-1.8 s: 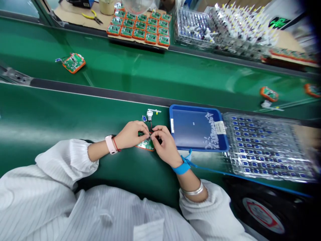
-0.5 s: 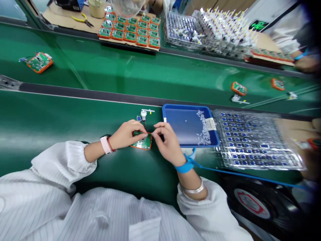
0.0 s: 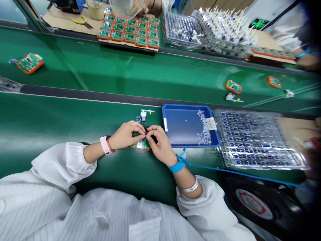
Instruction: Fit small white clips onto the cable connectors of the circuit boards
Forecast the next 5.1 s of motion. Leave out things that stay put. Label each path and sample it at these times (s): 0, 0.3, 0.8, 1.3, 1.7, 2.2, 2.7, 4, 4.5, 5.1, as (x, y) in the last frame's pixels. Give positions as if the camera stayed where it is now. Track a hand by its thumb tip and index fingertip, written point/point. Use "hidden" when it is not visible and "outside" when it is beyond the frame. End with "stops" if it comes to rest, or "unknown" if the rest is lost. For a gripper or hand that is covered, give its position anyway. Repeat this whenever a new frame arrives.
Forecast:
green circuit board in orange case: (141, 143) (141, 144) (147, 143) (141, 51) (114, 79) (107, 79) (63, 73) stops
green circuit board in orange case: hidden hidden hidden hidden hidden hidden hidden outside outside (139, 107)
left hand: (144, 136)/(145, 138) (144, 135)/(145, 138) (140, 153)/(146, 135) (132, 71)/(120, 61) (113, 82)/(106, 72) (109, 87)/(106, 81) (110, 88)/(107, 84) (112, 91)/(111, 87) (119, 92)/(118, 83) (139, 115)/(140, 99)
right hand: (148, 136)/(147, 139) (149, 135)/(148, 139) (181, 129)/(178, 130) (201, 133)/(200, 135) (200, 133)/(199, 134) (201, 133)/(200, 135) (209, 132)/(206, 126) (193, 123)/(190, 122) (194, 124)/(192, 124) (195, 123)/(193, 126)

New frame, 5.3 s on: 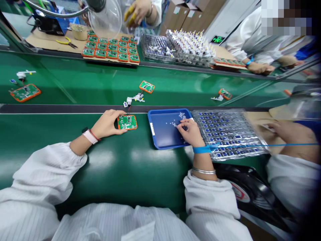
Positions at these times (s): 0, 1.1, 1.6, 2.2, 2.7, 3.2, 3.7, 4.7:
green circuit board in orange case: (127, 122) (127, 142) (128, 141) (128, 141) (129, 141) (128, 143) (128, 142) (113, 90)
left hand: (127, 131)/(126, 116) (128, 136)/(129, 139) (129, 135)/(130, 134) (129, 135)/(130, 134) (129, 135)/(130, 135) (131, 136)/(132, 137) (130, 135)/(129, 137) (106, 90)/(98, 77)
right hand: (178, 126)/(177, 128) (133, 137)/(132, 140) (171, 122)/(170, 124) (167, 124)/(167, 127) (168, 125)/(169, 127) (133, 136)/(133, 139) (133, 136)/(133, 140) (172, 124)/(172, 126)

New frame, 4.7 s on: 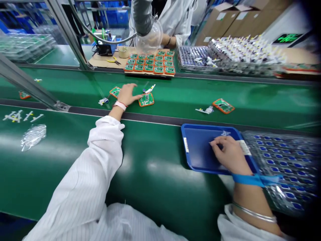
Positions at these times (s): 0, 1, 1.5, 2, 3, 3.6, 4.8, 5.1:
green circuit board in orange case: (116, 92) (162, 143) (157, 159) (156, 159) (160, 157) (159, 160) (142, 93) (114, 98)
left hand: (140, 99)/(135, 88) (153, 154)/(166, 155) (160, 152)/(160, 153) (158, 150)/(158, 154) (161, 166)/(163, 150) (162, 152)/(163, 154) (140, 101)/(131, 87) (118, 100)/(112, 91)
right hand: (212, 144)/(212, 146) (180, 149)/(179, 152) (163, 153)/(162, 155) (162, 152)/(161, 156) (216, 143)/(216, 146) (166, 153)/(165, 156) (217, 139)/(217, 142) (218, 140)/(219, 143)

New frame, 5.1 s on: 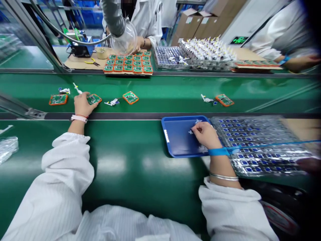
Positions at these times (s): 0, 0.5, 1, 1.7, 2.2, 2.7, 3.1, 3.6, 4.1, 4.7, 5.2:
green circuit board in orange case: (93, 100) (42, 105) (42, 105) (42, 105) (42, 105) (42, 105) (42, 105) (42, 105) (42, 105) (42, 105) hidden
green circuit board in orange case: (130, 98) (124, 98) (117, 101) (139, 156) (140, 157) (143, 154) (143, 155) (141, 155) (141, 157) (143, 154) (110, 95)
left hand: (100, 102)/(92, 93) (123, 101)/(120, 103) (113, 101)/(112, 102) (142, 149)/(143, 150) (143, 150)/(145, 153) (147, 160)/(144, 149) (149, 170)/(147, 149) (147, 149)/(149, 149) (143, 149)/(145, 152) (144, 164)/(147, 145) (116, 99)/(105, 90)
right hand: (193, 128)/(194, 131) (192, 127)/(191, 129) (183, 128)/(183, 130) (148, 148)/(148, 151) (148, 150)/(148, 154) (184, 133)/(183, 136) (195, 134)/(196, 136) (154, 146)/(153, 149) (148, 149)/(148, 153) (194, 132)/(194, 134) (193, 133)/(194, 136)

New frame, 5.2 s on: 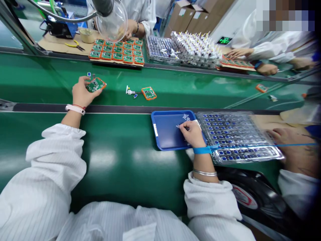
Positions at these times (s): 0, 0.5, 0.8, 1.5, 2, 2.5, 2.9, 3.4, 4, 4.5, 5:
green circuit board in orange case: (96, 85) (27, 91) (27, 91) (27, 91) (27, 91) (27, 91) (27, 91) (27, 91) (27, 91) (27, 91) hidden
green circuit board in orange case: (149, 93) (145, 92) (142, 100) (125, 152) (126, 152) (128, 149) (127, 150) (127, 152) (130, 150) (127, 99) (108, 93)
left hand: (104, 90)/(91, 79) (145, 96)/(140, 97) (134, 100)/(130, 101) (134, 145)/(135, 146) (133, 144)/(134, 145) (132, 143)/(134, 139) (132, 141)/(134, 141) (134, 145)/(136, 147) (134, 158)/(135, 143) (126, 107)/(118, 93) (112, 98)/(104, 85)
right hand: (180, 126)/(181, 129) (181, 127)/(181, 130) (180, 124)/(178, 126) (137, 144)/(136, 147) (139, 143)/(137, 147) (182, 128)/(182, 130) (173, 129)/(173, 131) (138, 145)/(137, 148) (152, 137)/(151, 140) (186, 129)/(187, 132) (182, 128)/(181, 128)

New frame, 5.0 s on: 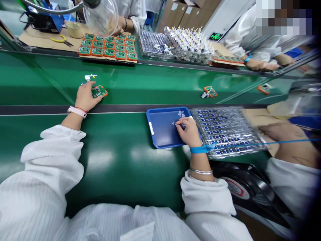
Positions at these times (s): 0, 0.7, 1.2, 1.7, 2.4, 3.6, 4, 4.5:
green circuit board in orange case: (99, 92) (85, 92) (68, 93) stops
green circuit board in orange case: hidden hidden hidden hidden hidden (147, 46) (147, 46) (130, 120)
left hand: (105, 97)/(96, 83) (101, 95)/(98, 86) (102, 96)/(99, 89) (103, 97)/(99, 90) (103, 97)/(99, 90) (103, 95)/(101, 92) (120, 108)/(119, 97) (130, 129)/(131, 113)
right hand: (177, 125)/(176, 125) (188, 125)/(188, 125) (185, 122)/(185, 123) (180, 120)/(180, 122) (175, 125)/(172, 124) (175, 124)/(174, 125) (177, 125)/(176, 125) (178, 124)/(178, 126)

